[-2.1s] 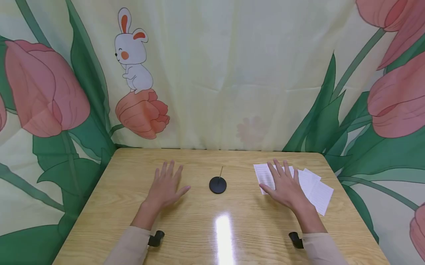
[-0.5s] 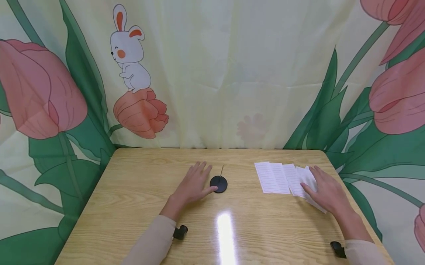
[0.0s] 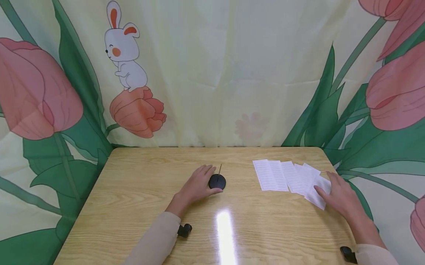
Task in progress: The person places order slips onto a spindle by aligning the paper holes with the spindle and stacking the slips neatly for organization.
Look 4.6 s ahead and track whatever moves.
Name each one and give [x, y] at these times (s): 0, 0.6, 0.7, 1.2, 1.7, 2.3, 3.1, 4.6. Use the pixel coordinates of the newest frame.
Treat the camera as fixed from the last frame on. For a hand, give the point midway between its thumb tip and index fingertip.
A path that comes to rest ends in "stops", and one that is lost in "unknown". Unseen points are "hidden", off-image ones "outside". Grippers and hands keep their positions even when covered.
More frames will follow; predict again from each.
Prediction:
white paper order slip: [318, 192] [319, 191] [319, 192] [320, 191] [320, 191] [317, 190] [318, 190] [300, 170]
right hand: [326, 180] [331, 199] [330, 201] [331, 202] [332, 200] [330, 200] [332, 199] [314, 178]

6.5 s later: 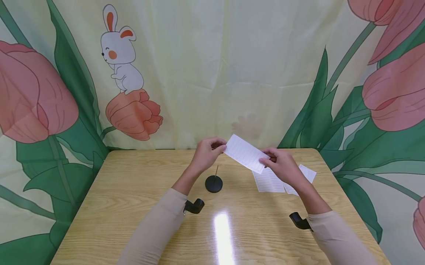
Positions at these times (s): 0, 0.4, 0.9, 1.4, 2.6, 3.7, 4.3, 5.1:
white paper order slip: [246, 154] [241, 156] [239, 162] [238, 164] [237, 166] [233, 177] [231, 185] [229, 189]
left hand: [229, 146] [225, 148] [222, 156] [221, 159] [220, 161] [219, 169] [217, 175] [217, 177]
right hand: [262, 158] [257, 160] [254, 165] [253, 166] [252, 168] [248, 181] [246, 189] [246, 193]

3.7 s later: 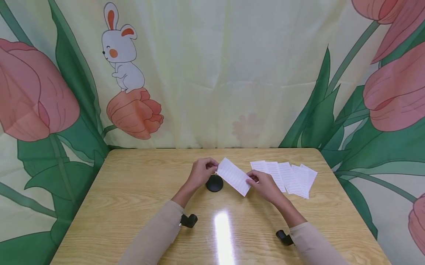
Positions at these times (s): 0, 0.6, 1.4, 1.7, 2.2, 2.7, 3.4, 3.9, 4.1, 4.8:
white paper order slip: [234, 177] [232, 184] [230, 189] stops
left hand: [220, 168] [218, 175] [218, 176] [216, 175] [214, 178] [217, 182] stops
right hand: [249, 180] [247, 188] [247, 193] [254, 191] [275, 185] [294, 181] [314, 182] [317, 185] [318, 186] [316, 190]

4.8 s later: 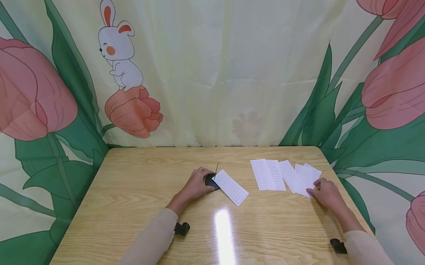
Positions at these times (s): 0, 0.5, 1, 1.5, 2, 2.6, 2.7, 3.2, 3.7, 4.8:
white paper order slip: [304, 180] [303, 181] [302, 180] [302, 180] [304, 180] [309, 176] [310, 175] [315, 167] [303, 162] [262, 156]
left hand: [216, 182] [216, 181] [216, 181] [216, 182] [216, 181] [216, 182] [216, 181] [216, 180] [215, 172] [225, 149]
right hand: [316, 189] [318, 188] [318, 190] [320, 188] [319, 188] [324, 183] [326, 182] [331, 174] [318, 167] [279, 158]

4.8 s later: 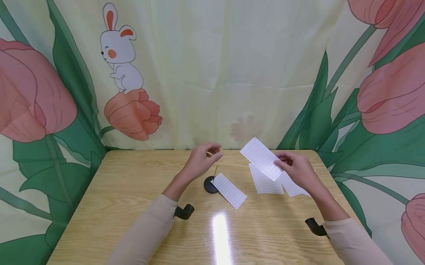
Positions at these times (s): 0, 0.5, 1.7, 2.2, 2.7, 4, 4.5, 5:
white paper order slip: [262, 158] [251, 159] [240, 166] [237, 169] [236, 169] [236, 173] [234, 177] [232, 182]
left hand: [225, 152] [232, 150] [224, 158] [221, 161] [221, 162] [220, 166] [220, 169] [219, 172]
right hand: [278, 161] [267, 161] [253, 168] [250, 170] [250, 169] [248, 174] [246, 179] [244, 184]

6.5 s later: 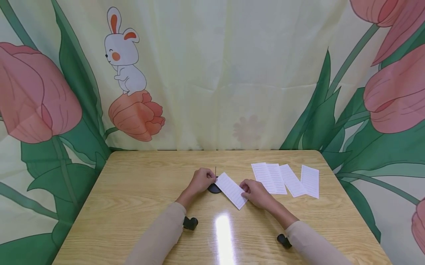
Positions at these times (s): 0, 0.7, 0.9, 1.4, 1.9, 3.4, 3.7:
right hand: [243, 192] [250, 191] [255, 189] [274, 183] [296, 179] [323, 189] [323, 189]

